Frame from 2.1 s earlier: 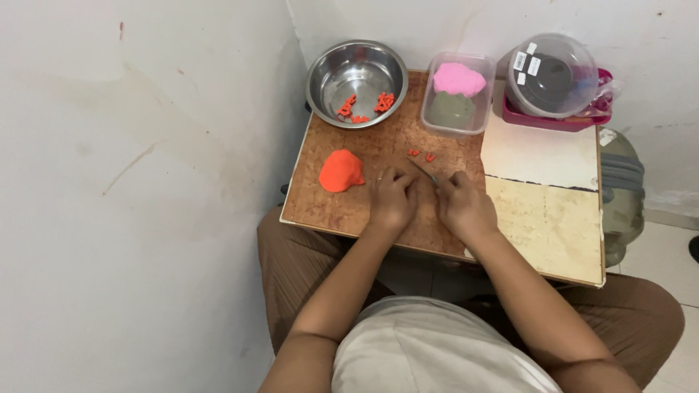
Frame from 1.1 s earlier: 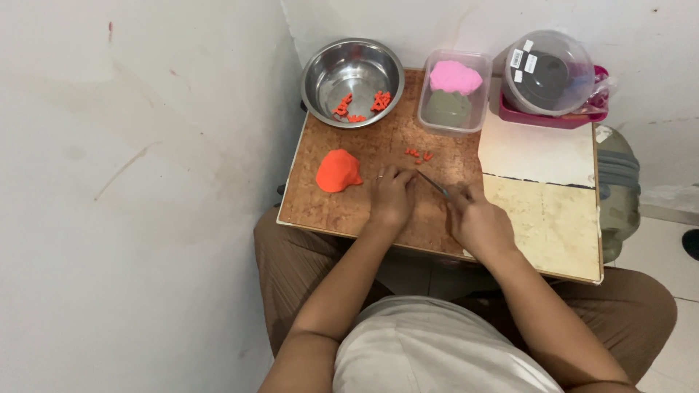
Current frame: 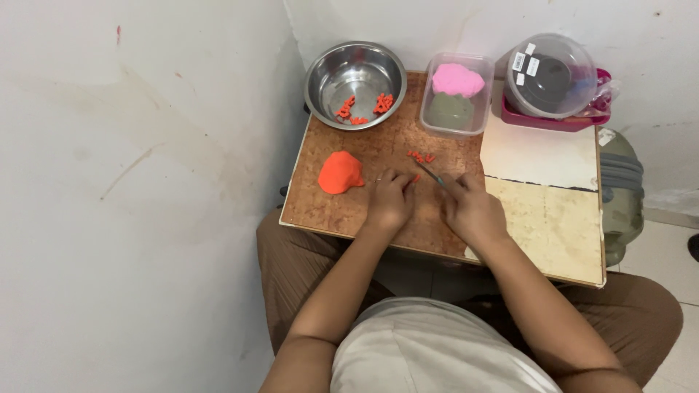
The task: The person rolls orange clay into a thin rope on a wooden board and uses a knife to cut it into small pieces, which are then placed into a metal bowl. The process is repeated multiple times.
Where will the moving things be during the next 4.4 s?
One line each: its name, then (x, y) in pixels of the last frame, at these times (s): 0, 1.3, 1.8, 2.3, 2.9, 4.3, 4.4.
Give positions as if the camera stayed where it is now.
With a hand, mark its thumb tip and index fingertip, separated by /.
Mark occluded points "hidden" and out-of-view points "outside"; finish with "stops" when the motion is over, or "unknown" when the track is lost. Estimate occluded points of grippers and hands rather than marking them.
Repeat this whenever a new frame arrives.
knife with light blue handle: (443, 186) (443, 193) (439, 183) (435, 184) (430, 183) (432, 189) (436, 198)
right hand: (443, 195)/(441, 178) (447, 203)/(441, 188) (439, 192)/(437, 175) (435, 192)/(432, 175) (431, 192)/(427, 177) (433, 198)/(431, 185) (437, 207)/(435, 192)

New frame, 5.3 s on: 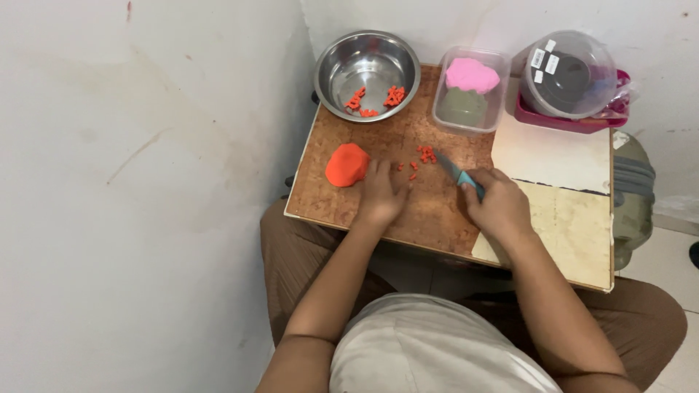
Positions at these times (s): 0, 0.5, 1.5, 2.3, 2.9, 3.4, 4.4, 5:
knife with light blue handle: (467, 181) (483, 176) (436, 132) (453, 166) (441, 178) (454, 180) (431, 173) (466, 187)
large orange clay lump: (347, 165) (347, 165) (347, 165) (347, 165) (351, 164) (407, 166) (411, 166) (381, 163)
bunch of small orange clay bits: (427, 155) (430, 159) (374, 98) (373, 88) stops
left hand: (408, 185)/(394, 163) (415, 177)/(403, 154) (376, 90)/(375, 57) (395, 102)/(397, 94) (370, 177)/(357, 141) (427, 170)/(403, 142) (421, 177)/(407, 151) (390, 173)/(376, 140)
right hand: (465, 184)/(468, 174) (482, 180)/(485, 170) (433, 137)/(437, 125) (452, 171)/(456, 162) (442, 183)/(445, 172) (455, 188)/(460, 168) (429, 185)/(433, 173) (468, 195)/(465, 182)

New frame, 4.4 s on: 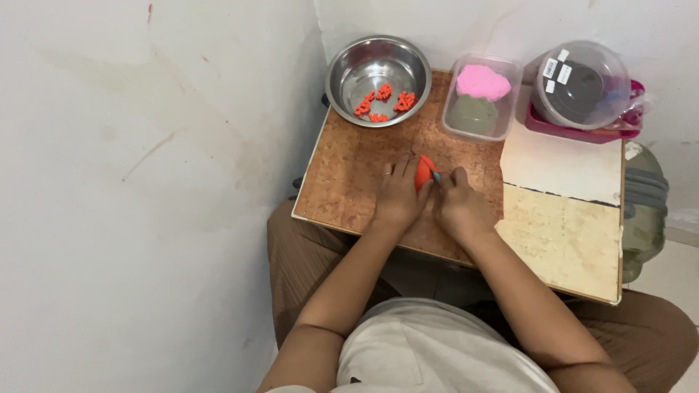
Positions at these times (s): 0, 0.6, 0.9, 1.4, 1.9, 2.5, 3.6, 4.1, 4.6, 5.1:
knife with light blue handle: (439, 180) (474, 195) (496, 184) (461, 183) (463, 195) (470, 206) (529, 185) stops
large orange clay lump: (419, 172) (389, 169) (375, 176) (375, 176) (375, 176) (375, 176) (375, 176) (375, 176) (367, 176) (368, 169)
small orange clay slice: hidden (465, 167) (462, 169) (443, 173) (445, 172) (457, 184) (476, 170) stops
left hand: (429, 183)/(416, 157) (398, 179)/(385, 146) (424, 185)/(416, 155) (445, 187)/(440, 171) (446, 181)/(440, 172) (443, 182)/(439, 175) (440, 172)/(435, 164) (413, 178)/(412, 162) (379, 182)/(371, 158) (384, 166)/(373, 157)
right hand: (436, 192)/(441, 180) (476, 204)/(473, 190) (497, 189)/(501, 175) (459, 193)/(462, 177) (464, 210)/(468, 192) (471, 220)/(474, 207) (532, 194)/(533, 179) (500, 179)/(500, 162) (416, 189)/(420, 153) (396, 169)/(402, 137)

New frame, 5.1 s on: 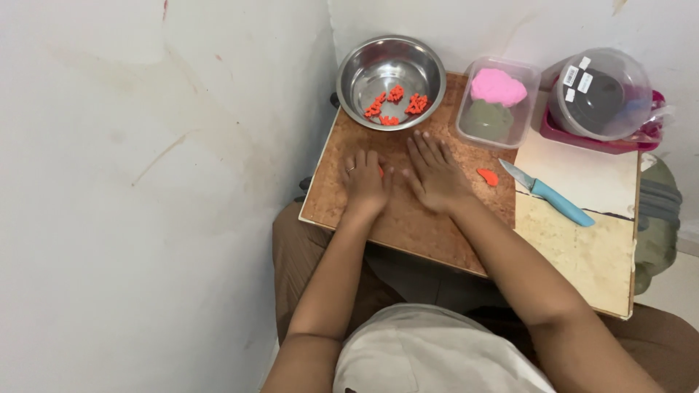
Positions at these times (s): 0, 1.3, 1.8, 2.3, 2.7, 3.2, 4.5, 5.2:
thin orange clay rope: hidden (454, 202) (444, 215) (438, 211) (457, 244) (437, 200) (445, 218) (460, 228)
left hand: (392, 169)/(382, 159) (387, 157)/(378, 152) (381, 150)/(376, 153) (381, 159)/(379, 151) (386, 158)/(375, 149) (380, 163)/(375, 147) (372, 149)/(368, 148) (369, 143)/(368, 147)
right hand: (405, 172)/(412, 139) (403, 181)/(410, 149) (424, 181)/(419, 150) (409, 174)/(410, 138) (449, 242)/(444, 198) (399, 157)/(403, 133) (404, 199)/(408, 164) (405, 233)/(407, 195)

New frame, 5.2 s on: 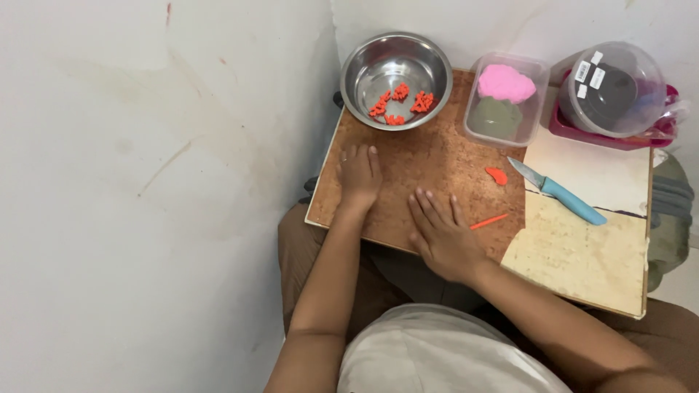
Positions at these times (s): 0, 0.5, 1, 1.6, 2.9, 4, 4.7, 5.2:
knife with light blue handle: (555, 190) (555, 190) (555, 190) (555, 189) (478, 180) (476, 189) (475, 179) (479, 194)
thin orange clay rope: (467, 228) (444, 203) (446, 176) (420, 188) (411, 188) (407, 190) (402, 190) (401, 192)
left hand: (374, 143)/(372, 147) (376, 150)/(373, 140) (429, 181)/(431, 158) (433, 195)/(424, 176) (453, 176)/(449, 171) stops
right hand: (412, 234)/(414, 196) (423, 189)/(422, 183) (454, 165)/(456, 150) (550, 191)/(555, 171) (475, 194)/(475, 173) (475, 201)/(473, 180) (473, 193)/(473, 172) (478, 205)/(476, 185)

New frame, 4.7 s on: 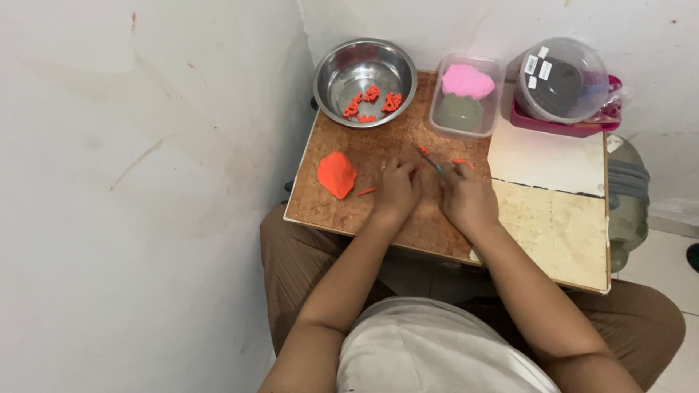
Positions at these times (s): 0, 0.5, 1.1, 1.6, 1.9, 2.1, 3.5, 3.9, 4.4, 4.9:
knife with light blue handle: (441, 171) (446, 185) (440, 181) (446, 187) (450, 176) (448, 190) (441, 184) (445, 189) (444, 180) (440, 172)
thin orange clay rope: (378, 188) (377, 190) (374, 190) (372, 190) (392, 180) (394, 182) hidden hidden (415, 170) (414, 170)
right hand: (443, 186)/(441, 166) (448, 197)/(446, 178) (442, 193)/(440, 175) (448, 204)/(445, 184) (450, 190)/(449, 169) (452, 203)/(448, 185) (445, 196)/(443, 177) (449, 203)/(446, 185) (448, 196)/(446, 177) (443, 187)/(441, 166)

